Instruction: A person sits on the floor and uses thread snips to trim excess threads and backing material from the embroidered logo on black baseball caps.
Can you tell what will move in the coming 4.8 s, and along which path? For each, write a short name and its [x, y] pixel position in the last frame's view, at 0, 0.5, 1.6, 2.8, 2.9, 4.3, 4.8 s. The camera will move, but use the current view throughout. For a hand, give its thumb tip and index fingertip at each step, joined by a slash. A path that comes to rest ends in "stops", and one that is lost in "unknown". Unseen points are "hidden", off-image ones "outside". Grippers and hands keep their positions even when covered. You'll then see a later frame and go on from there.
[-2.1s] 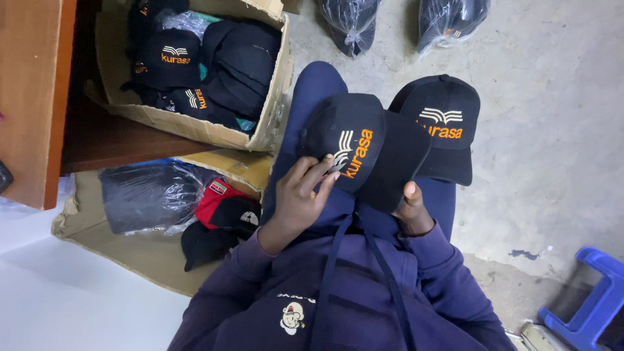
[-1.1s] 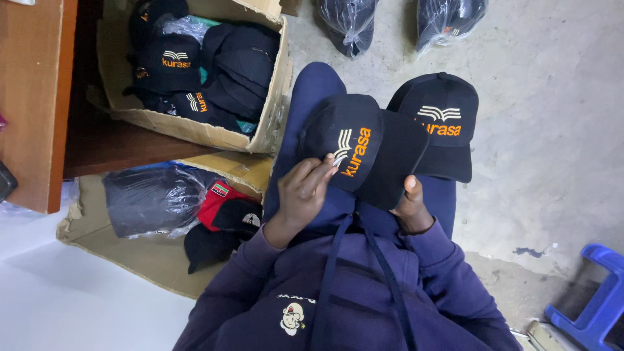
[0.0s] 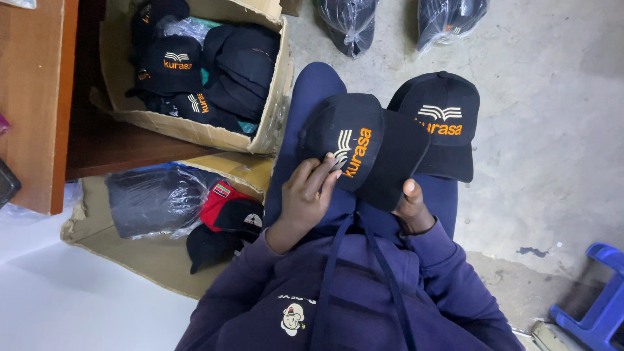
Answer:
thread snips: [333, 167] [340, 171] [342, 170] [345, 171] [345, 170] [344, 174] [347, 168]
left hand: [340, 177]/[335, 163] [344, 184]/[341, 170] [344, 183]/[344, 174] stops
right hand: [410, 187]/[380, 165] [402, 188]/[377, 163] [390, 193]/[362, 156] [389, 196]/[362, 158] [389, 195]/[361, 158] [411, 168]/[371, 154] [409, 167]/[371, 153]

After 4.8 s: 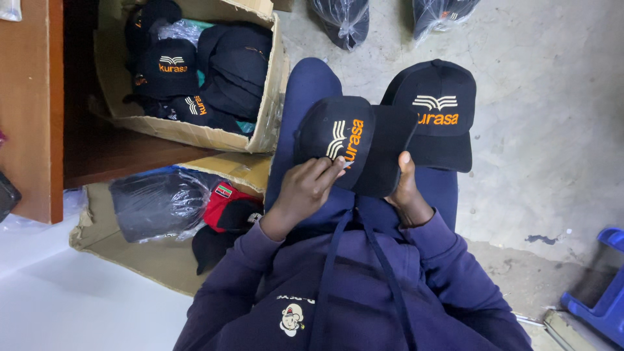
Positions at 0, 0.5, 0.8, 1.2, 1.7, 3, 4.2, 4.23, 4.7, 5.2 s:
thread snips: [342, 165] [339, 166] [337, 166] [342, 158] [340, 155] [304, 186] [280, 108] [278, 111] [322, 127] [314, 136]
black kurasa baseball cap: [354, 144] [354, 146] [355, 145] [361, 127] [353, 128] [283, 105] [218, 203] stops
black kurasa baseball cap: [433, 114] [433, 114] [433, 114] [433, 114] [433, 114] [433, 114] [366, 124] [365, 117] [385, 131] [388, 140]
left hand: [343, 177]/[343, 170] [335, 181]/[340, 171] [337, 179]/[340, 170] [344, 173]/[342, 157] [341, 168]/[339, 156] [294, 183]/[300, 157] [300, 110]/[303, 96] [297, 110]/[299, 96] [324, 135]/[329, 120] [330, 150]/[314, 123]
right hand: [406, 162]/[368, 149] [404, 162]/[367, 142] [402, 168]/[369, 144] [371, 207]/[375, 150] [370, 206]/[373, 147] [349, 176]/[348, 173] [408, 165]/[439, 146] [412, 161]/[439, 137] [443, 178]/[406, 151] [427, 184]/[408, 155]

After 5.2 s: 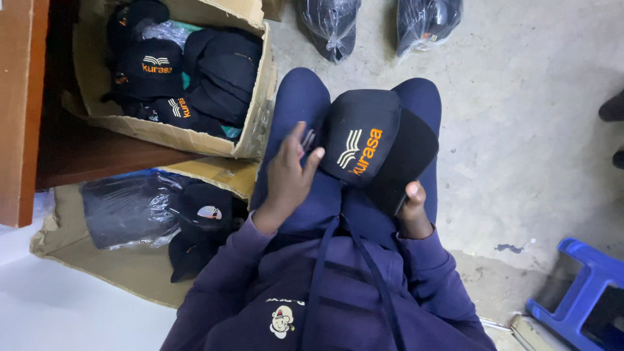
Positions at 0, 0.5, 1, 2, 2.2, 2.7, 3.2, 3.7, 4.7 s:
thread snips: [306, 140] [336, 167] stops
black kurasa baseball cap: [375, 148] [364, 149] stops
left hand: [321, 156]/[306, 128] [337, 180]/[340, 164] [335, 178]/[340, 164] [326, 178]/[340, 165] [331, 175]/[337, 162] [335, 173]/[339, 158] stops
right hand: [412, 192]/[394, 163] [406, 191]/[387, 162] [410, 190]/[385, 162] [414, 184]/[386, 158] [410, 189]/[384, 163] [412, 190]/[385, 165] [423, 176]/[392, 161] [427, 172]/[392, 156] [422, 170]/[388, 158]

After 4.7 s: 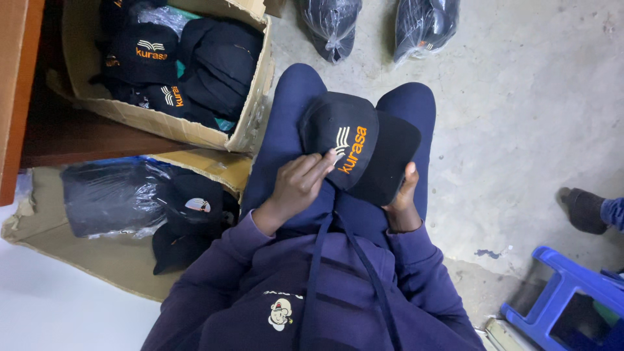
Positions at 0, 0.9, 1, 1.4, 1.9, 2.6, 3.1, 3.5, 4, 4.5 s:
thread snips: [332, 158] [337, 163] [337, 163] [336, 163] [335, 160] [336, 161] [335, 166] [339, 169] [333, 165] [334, 165]
right hand: [417, 170]/[384, 157] [401, 169]/[370, 152] [400, 168]/[370, 151] [400, 164]/[368, 142] [399, 170]/[367, 156] [405, 164]/[370, 156] [414, 156]/[379, 147] [409, 155]/[373, 144] [416, 154]/[380, 145] [416, 154]/[383, 141]

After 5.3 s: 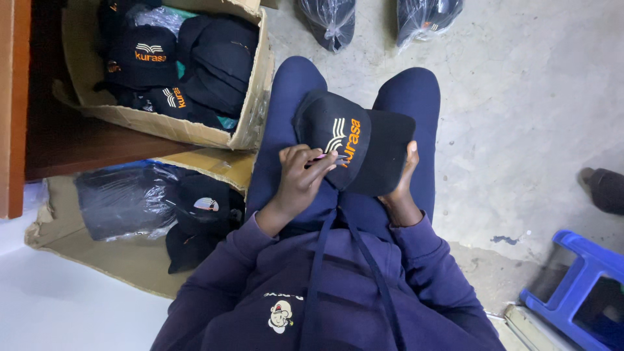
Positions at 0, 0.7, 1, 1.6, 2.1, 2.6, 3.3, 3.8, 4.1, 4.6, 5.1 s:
thread snips: [332, 158] [330, 164] [327, 147] [328, 147] [329, 147] [329, 147] [270, 133] [114, 170] [151, 154] [206, 93] [226, 37]
black kurasa baseball cap: [354, 141] [355, 144] [353, 129] [354, 131] [352, 131] [354, 130] [343, 127] [167, 162] [174, 238] [180, 236] [180, 236]
left hand: [332, 172]/[337, 162] [331, 173]/[337, 164] [331, 163]/[332, 147] [335, 162]/[335, 147] [334, 161]/[334, 145] [334, 159]/[333, 144] [289, 136]/[285, 140] [125, 168]/[127, 193] [156, 166]/[161, 169] [187, 74]/[199, 78] [228, 32]/[211, 37]
right hand: [419, 147]/[382, 141] [412, 160]/[380, 146] [377, 189]/[374, 147] [377, 190]/[376, 142] [376, 190]/[371, 144] [378, 188]/[375, 142] [404, 170]/[386, 146] [369, 148]/[351, 143] [365, 148]/[348, 144] [350, 125]/[336, 129] [339, 127]/[327, 131]

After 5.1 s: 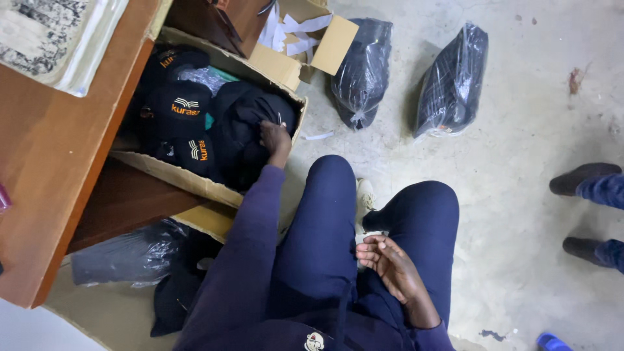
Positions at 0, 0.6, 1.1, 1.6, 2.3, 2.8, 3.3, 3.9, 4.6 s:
thread snips: [281, 125] [242, 141] [447, 235] [449, 214] [463, 225] [359, 202] [349, 205] [339, 209] [336, 228]
black kurasa baseball cap: [252, 122] [285, 113] [444, 299] [426, 270] [441, 282] [401, 244] [357, 212] [387, 261] [383, 256]
stack of black kurasa caps: [249, 134] [270, 113] [407, 290] [454, 284] [496, 340] outside stops
left hand: [285, 122]/[268, 122] [260, 148]/[246, 130] [459, 270]/[465, 260] [460, 225]/[451, 225] [458, 235]/[453, 231] [380, 203]/[379, 204] [348, 189]/[345, 190] [350, 217]/[351, 212] [346, 234]/[344, 222]
right hand: [381, 248]/[367, 245] [389, 271]/[377, 260] outside [329, 316]/[326, 301] [346, 304]/[347, 303] [362, 319]/[362, 333] outside [419, 338]/[392, 296] [412, 325]/[404, 277]

